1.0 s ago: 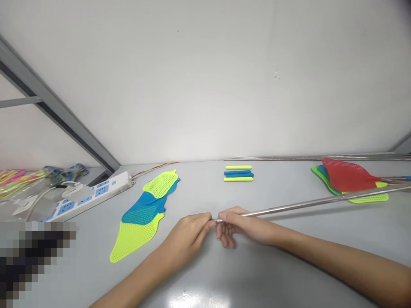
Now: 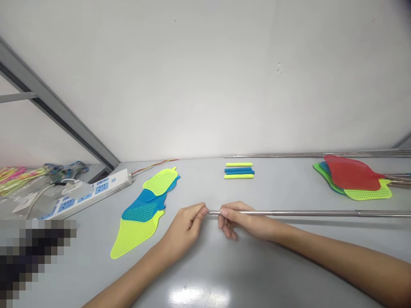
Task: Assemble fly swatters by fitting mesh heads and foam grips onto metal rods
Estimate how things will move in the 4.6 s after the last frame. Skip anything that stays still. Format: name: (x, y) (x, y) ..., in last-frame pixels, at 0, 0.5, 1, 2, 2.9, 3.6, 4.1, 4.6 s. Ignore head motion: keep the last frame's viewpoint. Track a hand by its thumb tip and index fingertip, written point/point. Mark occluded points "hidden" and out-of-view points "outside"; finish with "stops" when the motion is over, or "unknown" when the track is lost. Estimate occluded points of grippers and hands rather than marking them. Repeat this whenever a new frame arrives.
telescopic metal rod: (288, 213) (286, 207) (287, 206) (289, 212) (275, 181) (277, 183) (263, 178) (272, 176)
left hand: (207, 209)/(200, 226) (209, 211)/(201, 227) (207, 209)/(202, 225) (209, 212)/(216, 212) (212, 215)/(212, 223) (212, 216)/(209, 229) (212, 216)/(208, 228) (223, 239)/(216, 259)
right hand: (224, 210)/(222, 228) (223, 210)/(223, 229) (223, 206)/(221, 228) (222, 206)/(221, 226) (249, 182)/(244, 200) (243, 186)/(231, 206) (262, 161)/(265, 167) (281, 137)/(296, 146)

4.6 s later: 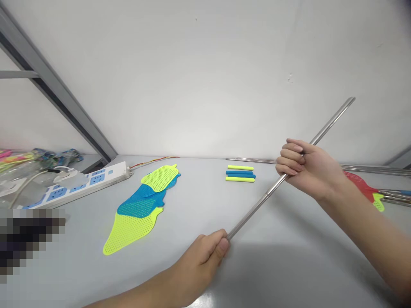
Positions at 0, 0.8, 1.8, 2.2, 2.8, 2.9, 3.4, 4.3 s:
telescopic metal rod: (280, 181) (309, 200) (307, 204) (304, 203) stops
left hand: (226, 240)/(217, 260) (230, 252)/(225, 273) (230, 253)/(225, 274) (230, 252)/(224, 273) stops
right hand: (290, 143)/(305, 153) (357, 126)/(375, 169) (363, 129)/(371, 175) (363, 136)/(364, 178) (360, 137)/(359, 178) (359, 137)/(358, 178) (355, 145)/(351, 181) (337, 154)/(335, 188)

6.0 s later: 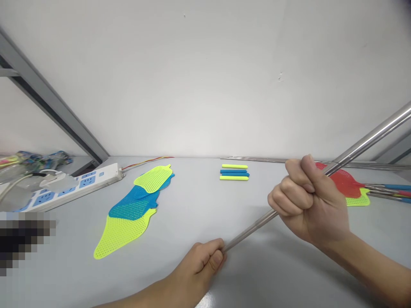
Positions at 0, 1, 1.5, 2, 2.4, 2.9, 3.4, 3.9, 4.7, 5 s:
telescopic metal rod: (289, 202) (286, 197) (285, 195) (275, 195) (274, 195) (276, 194) (274, 195) (261, 206) (243, 222) (243, 221)
left hand: (224, 251)/(217, 272) (223, 249)/(216, 270) (225, 251)/(214, 273) (228, 252)/(218, 275) (228, 252)/(219, 276) (228, 253)/(218, 275) (226, 251)/(216, 272) (230, 258)/(225, 280) (225, 250)/(222, 269) (222, 244)/(218, 268)
right hand: (305, 157)/(309, 192) (295, 156)/(298, 187) (293, 154)/(299, 185) (285, 153)/(290, 178) (283, 154)/(288, 177) (284, 155)/(288, 177) (281, 156)/(286, 177) (269, 161)/(277, 177) (249, 180)/(258, 192) (251, 179)/(257, 193)

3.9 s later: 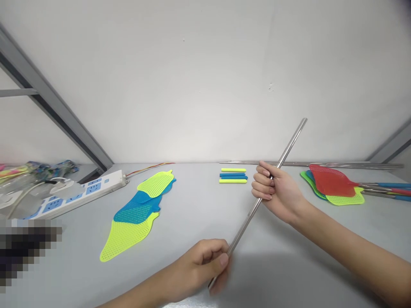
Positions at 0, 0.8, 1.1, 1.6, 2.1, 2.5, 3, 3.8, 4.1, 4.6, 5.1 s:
telescopic metal rod: (258, 204) (242, 220) (242, 219) (243, 219) (249, 230) (250, 232) (249, 233) (247, 236) (247, 237) (247, 237) (245, 233)
left hand: (230, 254)/(226, 276) (225, 248)/(223, 265) (222, 242)/(219, 264) (224, 243)/(219, 267) (228, 255)/(222, 284) (228, 255)/(223, 285) (229, 256)/(222, 285) (230, 256)/(222, 285) (230, 256)/(222, 285) (230, 255)/(222, 284) (228, 249)/(223, 283)
right hand: (263, 163)/(271, 177) (247, 181)/(255, 192) (249, 180)/(255, 193) (252, 178)/(255, 194) (258, 185)/(263, 206) unknown

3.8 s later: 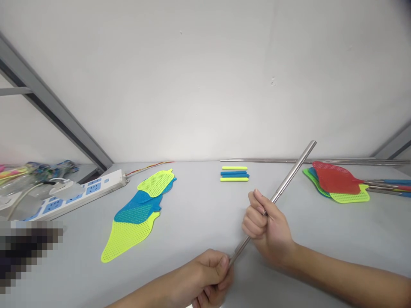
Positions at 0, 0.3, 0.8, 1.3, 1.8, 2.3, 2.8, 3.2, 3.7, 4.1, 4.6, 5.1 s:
telescopic metal rod: (250, 236) (250, 238) (250, 238) (248, 234) (245, 232) (246, 230) (244, 231) (243, 232) (243, 231) (245, 232) (245, 232) (245, 237)
left hand: (233, 257)/(225, 286) (233, 257)/(225, 287) (233, 256)/(225, 286) (231, 250)/(225, 284) (230, 249)/(228, 284) (230, 246)/(230, 282) (230, 249)/(231, 285) (229, 249)/(230, 284) (231, 250)/(234, 285) (233, 254)/(232, 288) (232, 255)/(231, 284) (235, 261)/(227, 291)
right hand: (257, 192)/(262, 214) (256, 194)/(261, 216) (256, 195)/(260, 217) (253, 190)/(258, 211) (250, 187)/(255, 207) (248, 186)/(255, 204) (245, 187)/(253, 204) (243, 189)/(251, 205) (243, 190)/(250, 204) (244, 189)/(251, 204) (244, 189)/(251, 204) (249, 193)/(252, 212)

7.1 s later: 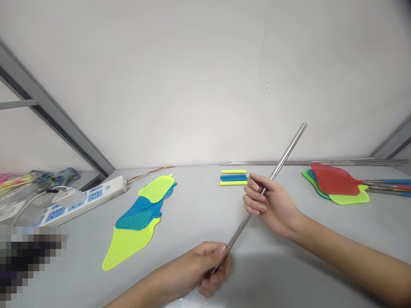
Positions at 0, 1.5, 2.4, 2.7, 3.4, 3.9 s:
telescopic metal rod: (252, 212) (284, 216) (303, 248) (301, 248) (297, 240) (294, 240)
left hand: (226, 243)/(227, 273) (231, 259)/(221, 283) (234, 268)/(222, 286) (234, 267)/(223, 286) (234, 264)/(222, 286) (234, 263)/(222, 286)
right hand: (254, 174)/(260, 190) (289, 179)/(297, 215) (316, 217)/(317, 258) (305, 216)/(307, 257) (293, 215)/(298, 251) (289, 217)/(295, 254)

